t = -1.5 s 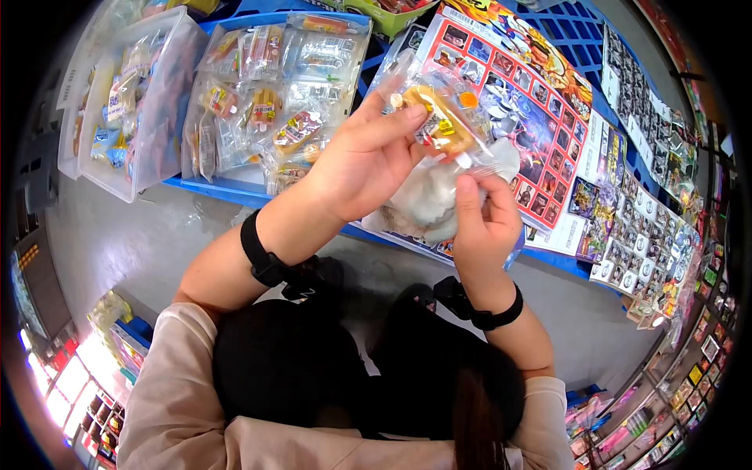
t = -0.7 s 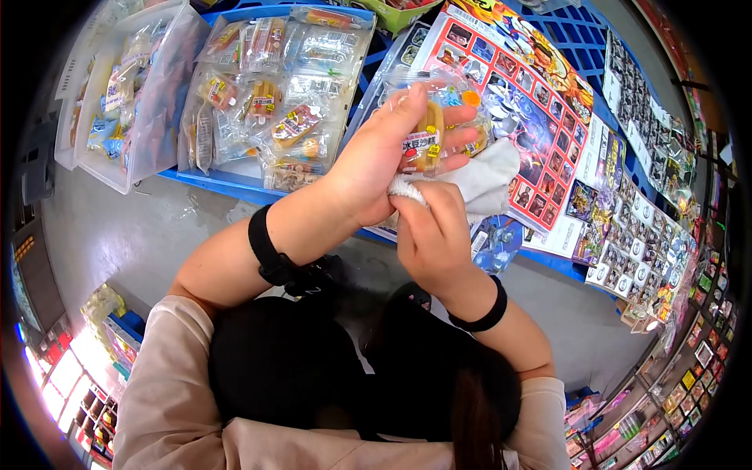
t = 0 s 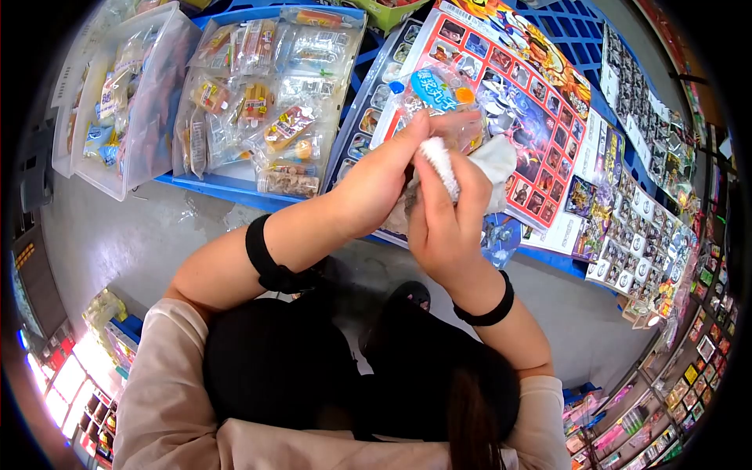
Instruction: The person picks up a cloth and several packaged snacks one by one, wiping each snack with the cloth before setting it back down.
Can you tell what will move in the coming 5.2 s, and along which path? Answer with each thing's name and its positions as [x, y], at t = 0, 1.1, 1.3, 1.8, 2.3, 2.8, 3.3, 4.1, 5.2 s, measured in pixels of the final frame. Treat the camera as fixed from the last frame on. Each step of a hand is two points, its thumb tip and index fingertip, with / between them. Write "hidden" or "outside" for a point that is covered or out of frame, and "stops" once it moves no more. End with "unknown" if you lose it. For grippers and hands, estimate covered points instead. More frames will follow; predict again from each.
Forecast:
white cloth: [476, 170] [475, 179] [490, 170] [477, 179] [448, 193] [486, 247] [603, 233] [613, 257] [507, 196]
yellow snack in clear wrapper: [430, 129] [416, 133] [412, 159] [407, 141] [419, 142] [429, 143] [435, 119] stops
yellow snack in clear wrapper: [469, 136] [469, 136] [469, 136] [469, 136] [469, 136] [469, 136] [469, 136] [482, 152] [467, 132]
left hand: [422, 108]/[470, 113] [394, 89]/[442, 98] [404, 106]/[443, 117] [386, 100]/[428, 103] [427, 98]/[448, 85] [444, 117]/[442, 100] [374, 193]/[394, 168] [467, 182]/[444, 150] [435, 142]/[438, 107]
right hand: [424, 184]/[419, 151] [404, 203]/[388, 171] [430, 178]/[424, 139] [392, 206]/[382, 181] [488, 199]/[483, 192] [574, 283]/[587, 281] [685, 300]/[703, 295] [688, 328]/[705, 318] [549, 269]/[534, 203]

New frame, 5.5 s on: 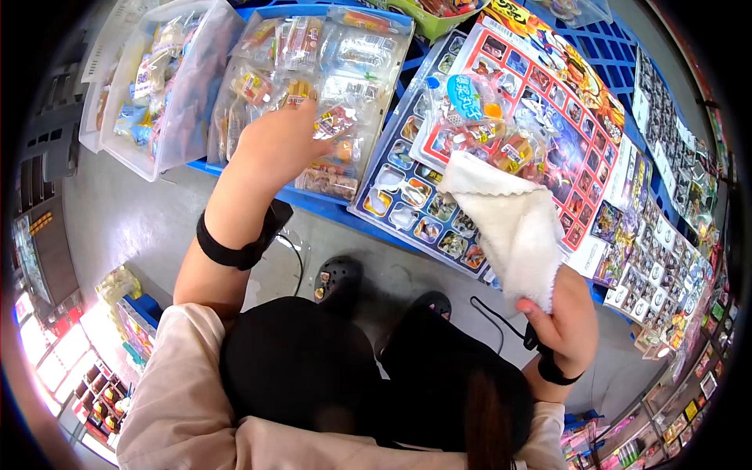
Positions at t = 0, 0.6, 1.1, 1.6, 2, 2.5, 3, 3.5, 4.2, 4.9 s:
white cloth: [511, 223] [538, 256] [470, 168] [476, 208] [503, 221] [508, 224] [472, 230] [506, 236] [525, 227] [507, 219]
yellow snack in clear wrapper: [333, 122] [351, 125] [406, 140] [462, 161] [472, 166] [481, 166] [500, 193] [472, 222] [504, 186] [449, 150]
left hand: [327, 139]/[308, 116] [349, 106]/[350, 92] [462, 114]/[469, 130] [499, 159]/[497, 168] [496, 100]/[499, 112] [496, 98]/[504, 111] [479, 140]/[505, 103] [506, 189]/[508, 181] [520, 167]/[514, 151] [475, 131]/[470, 108]
right hand: [512, 307]/[525, 284] [563, 347]/[588, 319] [457, 202]/[472, 157] [478, 190]/[483, 158] [461, 199]/[451, 189] [470, 199]/[466, 180] [511, 218]/[479, 193] [521, 197]/[503, 152] [478, 202]/[480, 175] [439, 234]/[453, 233]

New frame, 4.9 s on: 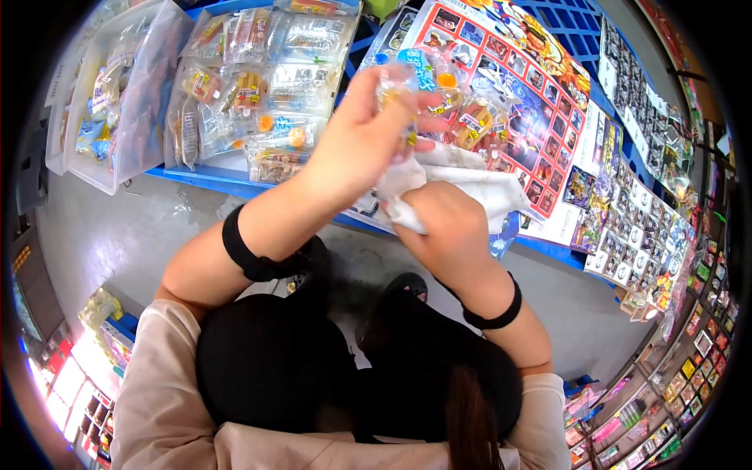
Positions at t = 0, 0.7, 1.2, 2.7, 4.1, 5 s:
white cloth: [470, 188] [464, 157] [485, 194] [508, 201] [486, 191] [442, 187]
yellow snack in clear wrapper: [402, 123] [416, 162] [409, 132] [413, 170] [414, 124] [459, 110]
left hand: [424, 98]/[419, 77] [418, 97]/[456, 116] [411, 84]/[435, 79] [436, 125]/[442, 94] [418, 131]/[433, 79] [255, 104]/[232, 89]
right hand: [399, 211]/[412, 208] [429, 139]/[435, 127] [396, 171]/[402, 156] [431, 157]/[438, 146] [397, 201]/[393, 183] [414, 259]/[410, 255]

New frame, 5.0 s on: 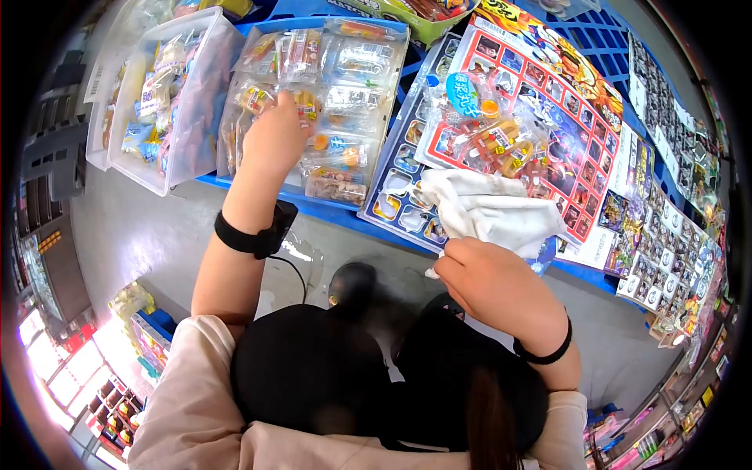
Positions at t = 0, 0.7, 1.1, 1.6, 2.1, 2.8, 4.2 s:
white cloth: [488, 211] [497, 214] [505, 184] [533, 221] [534, 223] stops
yellow snack in clear wrapper: [302, 108] [495, 170] [484, 189] [474, 172] [464, 156] [474, 171] [466, 161]
left hand: [310, 123]/[287, 106] [462, 226]/[491, 139] [476, 169]/[504, 142] [467, 142]/[507, 137] [461, 114]/[486, 101] [478, 132]/[492, 100] [452, 135]/[496, 121]
right hand: [459, 277]/[456, 274] [500, 196]/[510, 183] [492, 186]/[503, 172] [469, 194]/[475, 181] [453, 205]/[460, 192] [479, 198]/[484, 190] [435, 210]/[436, 198]

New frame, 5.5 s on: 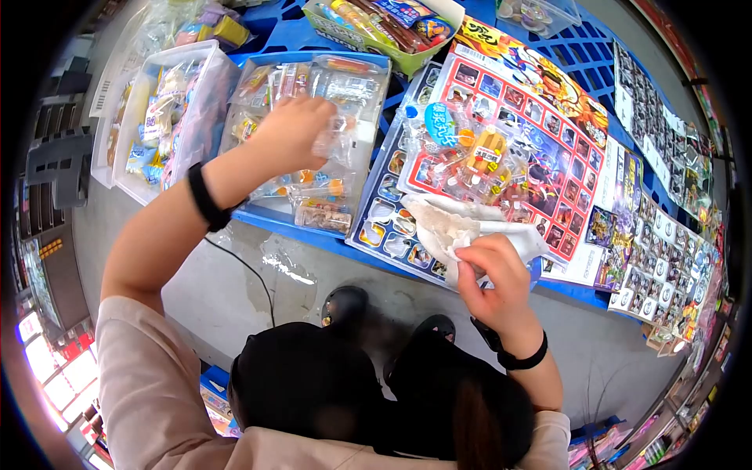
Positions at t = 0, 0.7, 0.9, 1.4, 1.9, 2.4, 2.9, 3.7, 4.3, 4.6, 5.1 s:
white cloth: [468, 233] [523, 251] [533, 255] [518, 249] [516, 249] [514, 250] [534, 256] [491, 225] [489, 226] [477, 224] [477, 223]
clear snack packet with blue label: [336, 132] [409, 207] [424, 210] [420, 180] [429, 155] [437, 166] [441, 192] [442, 251] [442, 222] [444, 224] [442, 231]
left hand: [314, 155]/[333, 107] [394, 228]/[425, 169] [403, 215]/[433, 173] [377, 171]/[426, 164] [375, 130]/[436, 136] [390, 140]/[444, 145] [403, 167]/[446, 184] [423, 277]/[457, 211] [394, 240]/[461, 190] [391, 242]/[463, 196] [414, 253]/[453, 195]
right hand: [462, 264]/[461, 253] [418, 218]/[422, 197] [443, 199]/[450, 182] [433, 225]/[433, 207] [429, 230]/[429, 213] [427, 240]/[429, 225] [440, 221]/[442, 213] [506, 186]/[501, 174] [516, 211]/[506, 184] [487, 219]/[486, 188] [475, 210]/[480, 194]

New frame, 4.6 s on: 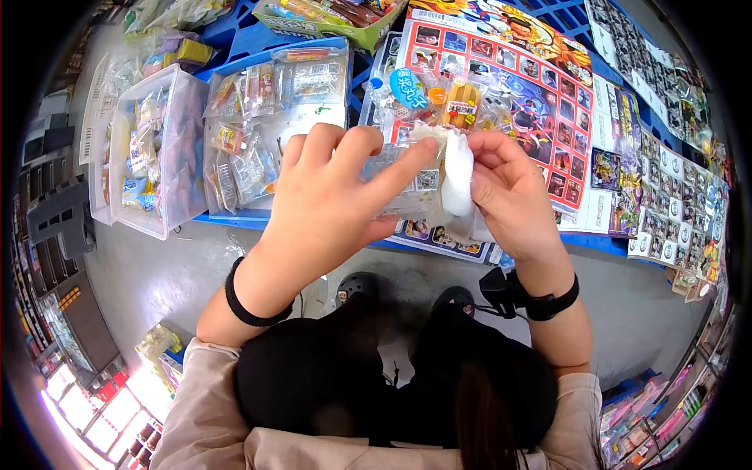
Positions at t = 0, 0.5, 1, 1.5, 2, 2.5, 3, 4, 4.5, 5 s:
white cloth: [456, 179] [458, 178] [446, 199] [445, 185] [454, 199] [461, 202] [496, 175] [505, 201] [438, 165] [439, 158]
clear snack packet with blue label: [411, 182] [411, 190] [406, 205] [412, 202] [418, 204] [407, 195] [390, 159] [407, 162] [407, 179] [402, 169]
left hand: [370, 215]/[429, 150] [395, 221]/[419, 151] [417, 189]/[415, 172] [418, 184]/[413, 177] [418, 177]/[413, 168] [402, 158]/[396, 159] [346, 113]/[362, 120] [379, 122]/[415, 122] [391, 133]/[424, 129] [378, 111]/[421, 114]
right hand: [465, 171]/[459, 139] [453, 165]/[455, 147] [442, 196]/[439, 177] [437, 186]/[437, 162] [450, 200]/[448, 178] [457, 213]/[457, 192] [522, 157]/[538, 123] [429, 184]/[420, 165] [444, 161]/[443, 145] [447, 158]/[445, 138]

